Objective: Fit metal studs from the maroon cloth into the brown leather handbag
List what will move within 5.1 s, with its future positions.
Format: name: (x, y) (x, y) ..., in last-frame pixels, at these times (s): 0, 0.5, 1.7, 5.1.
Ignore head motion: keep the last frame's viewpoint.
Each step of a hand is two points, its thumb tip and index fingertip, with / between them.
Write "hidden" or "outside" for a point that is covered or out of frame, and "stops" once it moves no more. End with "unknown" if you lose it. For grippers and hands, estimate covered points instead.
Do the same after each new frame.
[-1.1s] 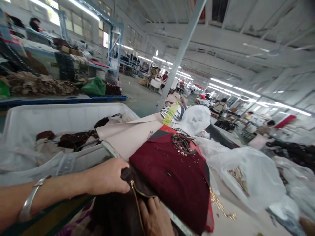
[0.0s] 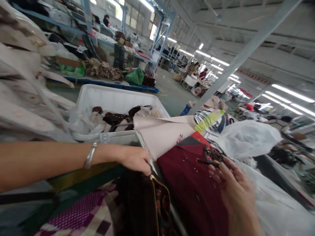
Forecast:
brown leather handbag: (145, 205) (134, 235) outside (176, 232)
dark leather zipper pull strip: (208, 163) (166, 197) hidden outside
left hand: (149, 174)/(143, 175) (150, 185)/(139, 186) (142, 184)/(132, 177) (175, 222)/outside
right hand: (219, 163)/(221, 160) (170, 201)/(180, 196) outside/(188, 228) outside

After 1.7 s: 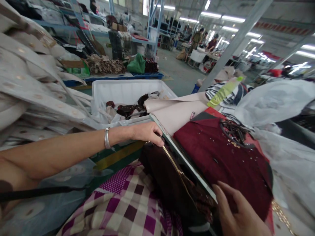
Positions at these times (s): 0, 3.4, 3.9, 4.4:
brown leather handbag: (175, 184) (197, 182) (196, 168) (191, 187)
dark leather zipper pull strip: hidden (238, 192) (242, 190) (240, 202)
left hand: (164, 147)/(154, 144) (196, 176)/(217, 184) (218, 147)/(208, 134) (214, 168)/(209, 159)
right hand: (207, 186)/(207, 179) outside unknown

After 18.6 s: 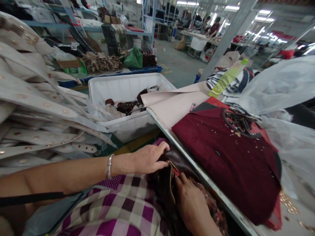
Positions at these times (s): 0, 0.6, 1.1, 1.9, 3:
brown leather handbag: (185, 190) (175, 189) (161, 188) (159, 190) (184, 204)
dark leather zipper pull strip: hidden (234, 209) (204, 182) (189, 173) (207, 192)
left hand: (164, 164)/(167, 152) (169, 161)/(175, 150) (172, 157)/(175, 152) (165, 165)/(173, 153) (174, 172)/(183, 164)
right hand: (185, 188)/(173, 174) (218, 187)/(200, 181) (192, 166)/(188, 169) (179, 160)/(178, 166) (212, 184)/(195, 182)

